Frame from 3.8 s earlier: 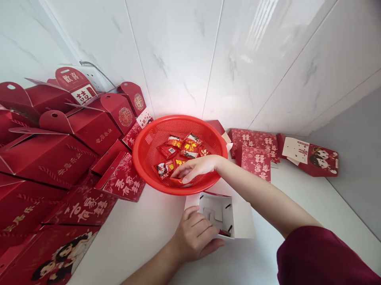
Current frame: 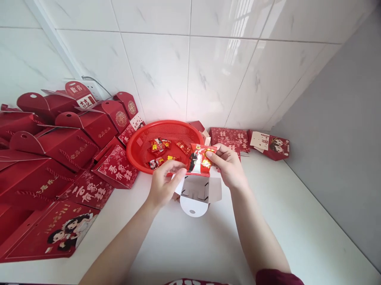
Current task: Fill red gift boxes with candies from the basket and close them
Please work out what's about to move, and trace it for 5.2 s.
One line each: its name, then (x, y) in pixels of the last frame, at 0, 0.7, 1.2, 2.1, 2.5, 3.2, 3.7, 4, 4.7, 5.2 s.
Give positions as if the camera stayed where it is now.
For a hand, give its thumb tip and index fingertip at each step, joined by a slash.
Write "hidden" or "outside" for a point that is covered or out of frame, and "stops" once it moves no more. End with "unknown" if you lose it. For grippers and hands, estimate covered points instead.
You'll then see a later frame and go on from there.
red gift box with rounded handle flaps and gold emblem: (195, 191) (195, 191) (195, 191) (195, 191) (195, 191) (197, 189) (199, 204) (199, 199) (198, 199) (198, 195)
red candy packet with bride and groom picture: (202, 160) (193, 148) (194, 145) (190, 147) (198, 146) (214, 170) (231, 202) (201, 193) (206, 195) hidden
left hand: (186, 169)/(186, 171) (190, 155)/(190, 159) (193, 156)/(196, 157) (191, 158)/(195, 155) (188, 159)/(188, 164) (184, 188)/(172, 205) (190, 211)/(188, 233) (189, 207)/(189, 229) (191, 217)/(195, 191) (196, 193)/(189, 171)
right hand: (207, 153)/(209, 155) (194, 157)/(194, 165) (195, 157)/(197, 163) (195, 157)/(192, 166) (202, 154)/(202, 166) (223, 174)/(221, 163) (247, 213)/(257, 207) (215, 196)/(209, 193) (208, 236)/(222, 188) (203, 188)/(208, 167)

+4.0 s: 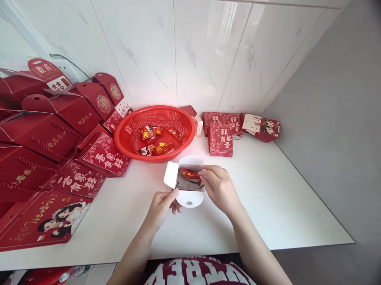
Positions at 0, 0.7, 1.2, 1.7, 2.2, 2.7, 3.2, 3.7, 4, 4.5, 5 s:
red gift box with rounded handle flaps and gold emblem: (190, 182) (190, 182) (189, 179) (190, 174) (190, 170) (191, 171) (191, 170) (192, 169) (191, 169) (191, 168) (186, 193)
left hand: (180, 189)/(180, 209) (182, 199)/(185, 174) (186, 176)/(179, 156) (182, 188)/(178, 158) (181, 182)/(178, 159) (186, 189)/(189, 170) (185, 190)/(189, 170) (181, 179)/(188, 173) (181, 182)/(184, 177) (181, 182)/(181, 179) (175, 185)/(177, 173)
right hand: (204, 177)/(199, 175) (198, 213)/(211, 169) (193, 171)/(198, 150) (194, 182)/(187, 171) (198, 176)/(190, 168) (200, 168)/(190, 165) (200, 168)/(190, 167) (198, 170)/(190, 172) (198, 176)/(191, 183) (204, 167)/(201, 180) (197, 186)/(195, 196)

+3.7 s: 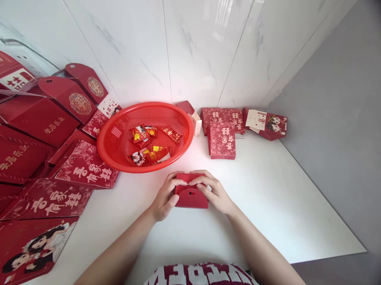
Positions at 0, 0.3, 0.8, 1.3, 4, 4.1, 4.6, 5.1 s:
red and cream gift box with cartoon couple: (266, 123) (266, 123) (266, 123) (266, 123) (266, 123) (266, 123) (265, 122) (285, 117)
left hand: (178, 196)/(186, 185) (178, 200)/(183, 191) (179, 199)/(179, 193) (171, 211)/(174, 193) (43, 250)/(16, 229) (159, 221)/(168, 205) (192, 192)/(195, 173) (192, 190)/(194, 173)
right hand: (199, 184)/(189, 186) (199, 194)/(190, 198) (205, 180)/(202, 194) (198, 209)/(196, 218) (190, 201)/(185, 202) (204, 179)/(200, 180) (243, 136)/(240, 132) (284, 119)/(290, 108)

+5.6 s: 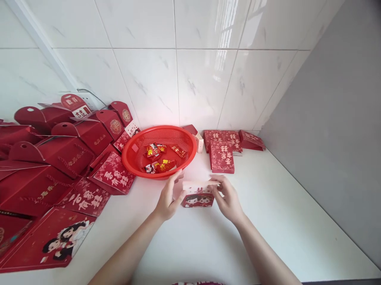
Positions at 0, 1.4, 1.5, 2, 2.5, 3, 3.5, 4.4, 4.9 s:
red and cream gift box with cartoon couple: (198, 195) (184, 193) (185, 195) (181, 199) (174, 191) (178, 189) (180, 193) (177, 199) (173, 206)
left hand: (184, 190)/(181, 172) (187, 185)/(172, 195) (186, 187)/(169, 193) (176, 193)/(167, 201) (169, 172)/(165, 180) (169, 190)/(179, 176) (177, 193)/(180, 192) (178, 203)/(188, 199) (175, 212)/(183, 202)
right hand: (213, 186)/(209, 177) (193, 182)/(195, 193) (193, 184)/(199, 194) (184, 198)/(183, 198) (189, 199)/(188, 200) (192, 198)/(193, 195) (193, 203)/(191, 200) (183, 163)/(182, 167) (169, 155)/(171, 153)

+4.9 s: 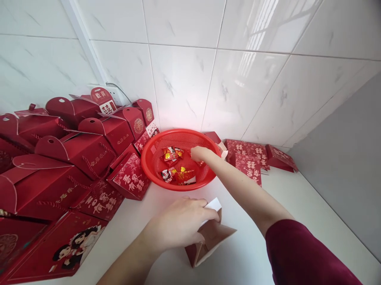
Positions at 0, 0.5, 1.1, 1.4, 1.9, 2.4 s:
red and cream gift box with cartoon couple: (208, 237) (209, 218) (204, 223) (202, 224) (203, 225) (210, 225)
shiny red candy packet with gold print: (199, 161) (195, 162) (189, 164) (196, 161) (217, 154) (228, 178)
left hand: (204, 239)/(214, 228) (208, 214)/(216, 225) (202, 221)/(209, 212) (199, 219)/(208, 214) (206, 207)/(215, 207) (217, 191)/(211, 198)
right hand: (189, 161)/(191, 159) (191, 157)/(193, 154) (182, 161)/(184, 159) (183, 162)/(185, 159) (215, 159)/(210, 152) (232, 185)/(229, 179)

